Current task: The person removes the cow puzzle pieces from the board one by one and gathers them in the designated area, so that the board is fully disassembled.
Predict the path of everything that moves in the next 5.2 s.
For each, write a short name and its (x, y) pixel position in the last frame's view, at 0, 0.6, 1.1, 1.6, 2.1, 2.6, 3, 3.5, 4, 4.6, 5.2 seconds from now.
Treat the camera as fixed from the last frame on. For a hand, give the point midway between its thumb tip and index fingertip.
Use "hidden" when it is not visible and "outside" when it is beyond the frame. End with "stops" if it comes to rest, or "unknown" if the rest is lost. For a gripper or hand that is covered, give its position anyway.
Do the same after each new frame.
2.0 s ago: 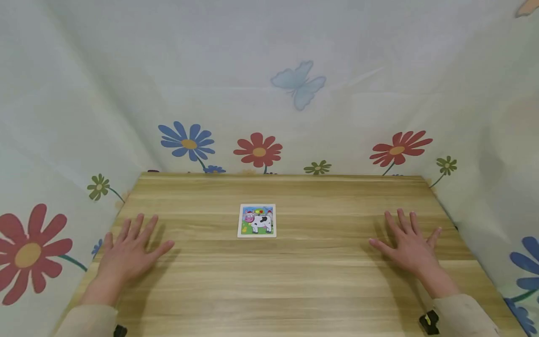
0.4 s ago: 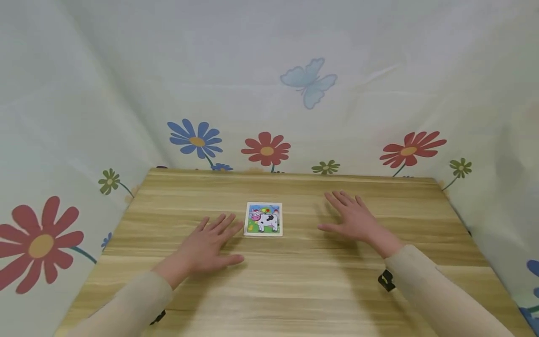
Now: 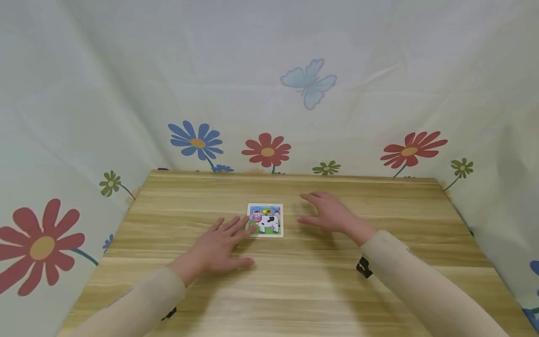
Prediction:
right hand: (294, 205) (265, 204) (255, 206) stops

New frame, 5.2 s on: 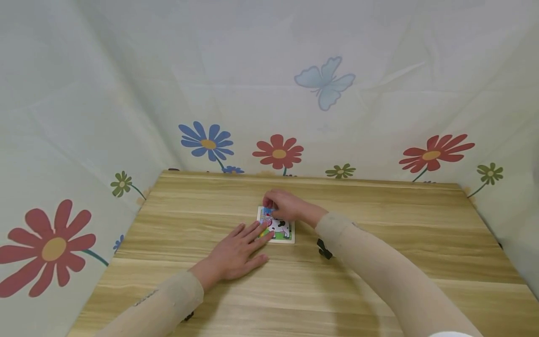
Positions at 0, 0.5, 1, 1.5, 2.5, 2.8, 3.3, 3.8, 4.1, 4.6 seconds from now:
puzzle piece with blue sky and cow's horns: (268, 213) (270, 213) (267, 213) (266, 213) (291, 208) (308, 211) (318, 213) stops
right hand: (263, 210) (264, 209) (261, 211) (261, 210) (287, 203) (302, 206) (313, 209) (312, 209) (311, 209) (307, 208)

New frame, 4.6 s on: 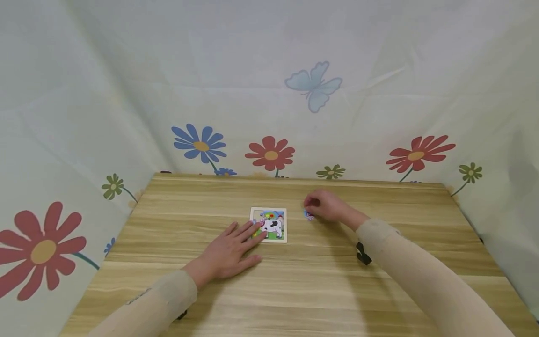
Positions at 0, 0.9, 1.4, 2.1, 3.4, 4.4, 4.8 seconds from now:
puzzle piece with blue sky and yellow patch: (269, 215) (269, 215) (269, 215) (268, 214) (267, 213) (269, 211) (288, 206)
left hand: (259, 243) (271, 240) unknown
right hand: (299, 208) (265, 211) (263, 213) (264, 213) (263, 211) (266, 207) (285, 202)

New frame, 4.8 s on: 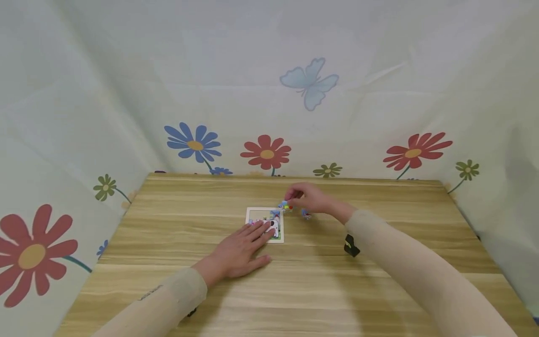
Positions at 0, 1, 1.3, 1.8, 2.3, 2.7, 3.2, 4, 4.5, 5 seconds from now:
puzzle piece with blue sky and yellow patch: (285, 206) (320, 214) (320, 213) (320, 213) (320, 213) (320, 213) (320, 213) hidden hidden hidden
right hand: (282, 202) (317, 209) (316, 209) (313, 212) (313, 212) (312, 212) (312, 213) (287, 209) (270, 211) (270, 211)

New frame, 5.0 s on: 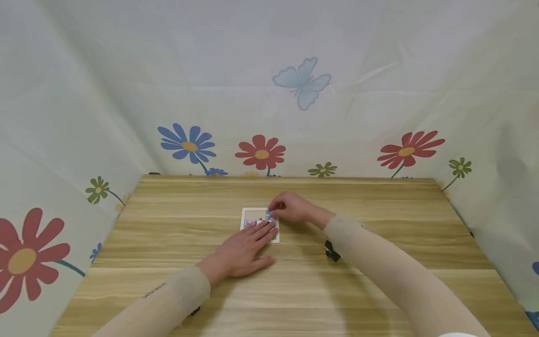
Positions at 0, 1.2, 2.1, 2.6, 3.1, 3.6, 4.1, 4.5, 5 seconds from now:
puzzle piece with blue sky and windmill: (270, 214) (278, 210) (333, 212) stops
right hand: (265, 211) (273, 204) (325, 205) (328, 209) (327, 209) (316, 206) (279, 207) (255, 211) (245, 217)

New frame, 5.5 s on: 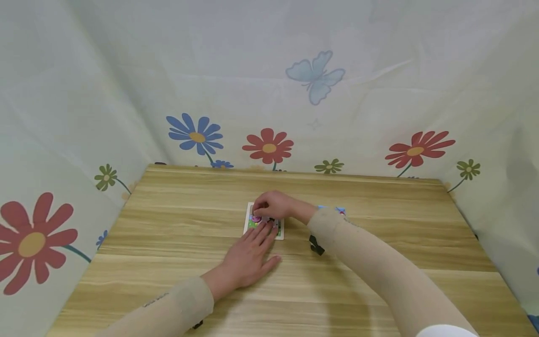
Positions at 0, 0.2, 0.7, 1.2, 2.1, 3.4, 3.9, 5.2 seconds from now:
puzzle piece with pink cow snout: (256, 218) (256, 218) (256, 218) (256, 218) (280, 206) (307, 221) stops
right hand: (251, 213) (250, 212) (250, 212) (249, 213) (274, 202) (301, 217) (305, 221) (306, 222)

